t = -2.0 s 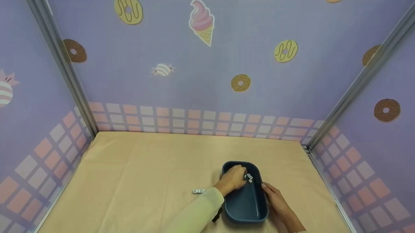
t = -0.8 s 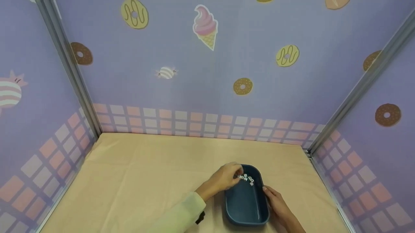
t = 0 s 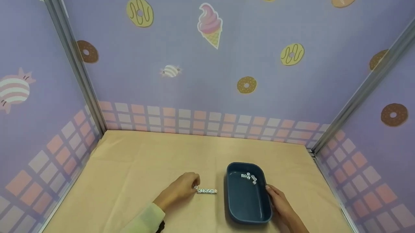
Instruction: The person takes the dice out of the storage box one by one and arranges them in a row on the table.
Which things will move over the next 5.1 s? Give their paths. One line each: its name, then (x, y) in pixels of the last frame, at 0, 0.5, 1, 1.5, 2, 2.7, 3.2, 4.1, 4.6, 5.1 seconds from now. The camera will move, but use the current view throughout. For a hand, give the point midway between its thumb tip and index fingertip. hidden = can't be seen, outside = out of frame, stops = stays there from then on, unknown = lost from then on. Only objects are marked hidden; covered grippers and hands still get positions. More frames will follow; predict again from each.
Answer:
small white die: (254, 183) (254, 183) (254, 183) (254, 183) (254, 183) (255, 185) (256, 190) (202, 176) (192, 188) (193, 190)
left hand: (195, 184) (195, 188) (201, 185) (237, 177) (251, 180) (252, 184) (253, 187) (201, 175) (191, 186) (191, 188)

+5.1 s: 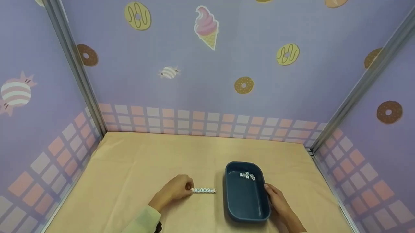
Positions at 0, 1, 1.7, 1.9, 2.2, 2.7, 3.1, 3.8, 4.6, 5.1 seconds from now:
small white die: (241, 175) (241, 175) hidden hidden hidden (243, 173) (206, 172) (189, 189) stops
left hand: (191, 188) (236, 168) (242, 173) (242, 174) (242, 171) (242, 169) (207, 169) (188, 185) (189, 187) (211, 174)

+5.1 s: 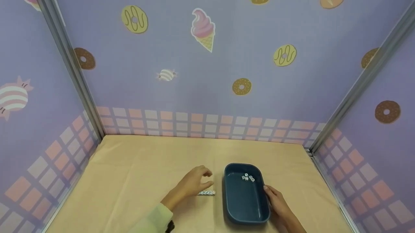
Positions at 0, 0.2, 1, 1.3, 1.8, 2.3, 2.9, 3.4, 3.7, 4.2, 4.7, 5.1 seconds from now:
small white die: (244, 177) (244, 177) hidden hidden hidden hidden (228, 173) (193, 179) (183, 188) (185, 193) stops
left hand: (210, 176) (226, 172) (247, 173) (245, 175) (242, 178) (247, 177) (226, 170) (194, 177) (183, 184) (183, 189) (184, 190) (188, 188)

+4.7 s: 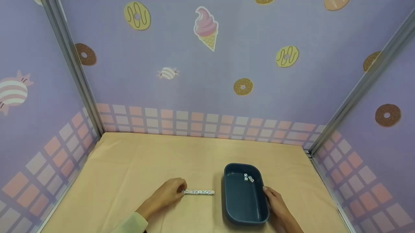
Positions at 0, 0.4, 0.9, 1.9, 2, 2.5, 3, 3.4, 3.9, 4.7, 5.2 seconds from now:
small white die: (246, 179) (246, 179) (246, 179) hidden hidden hidden hidden (235, 187) (191, 180) (179, 191) (180, 192)
left hand: (184, 189) (188, 187) (228, 172) (247, 178) (247, 177) (244, 180) (249, 179) (233, 184) (190, 178) (180, 188) (180, 188)

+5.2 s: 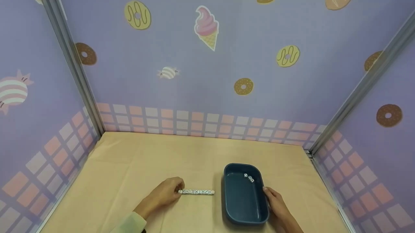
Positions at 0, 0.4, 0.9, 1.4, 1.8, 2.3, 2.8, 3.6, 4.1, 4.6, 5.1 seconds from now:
small white die: (246, 175) (246, 175) (246, 175) (246, 175) (246, 175) hidden hidden hidden (246, 173) (213, 173) (182, 182)
left hand: (180, 188) (195, 180) (231, 176) (244, 171) (246, 172) (247, 174) (245, 176) (246, 179) (244, 169) (211, 170) (182, 179)

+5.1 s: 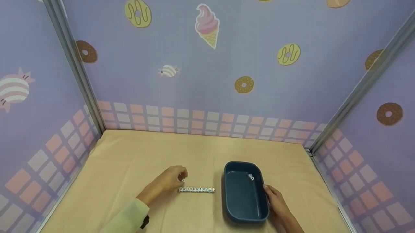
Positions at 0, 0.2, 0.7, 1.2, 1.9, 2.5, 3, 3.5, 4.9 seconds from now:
small white die: (183, 180) (177, 184) (177, 188) stops
left hand: (182, 177) (176, 180) (176, 185) (177, 186) (179, 186) (221, 174) (245, 172) (249, 172) (245, 180)

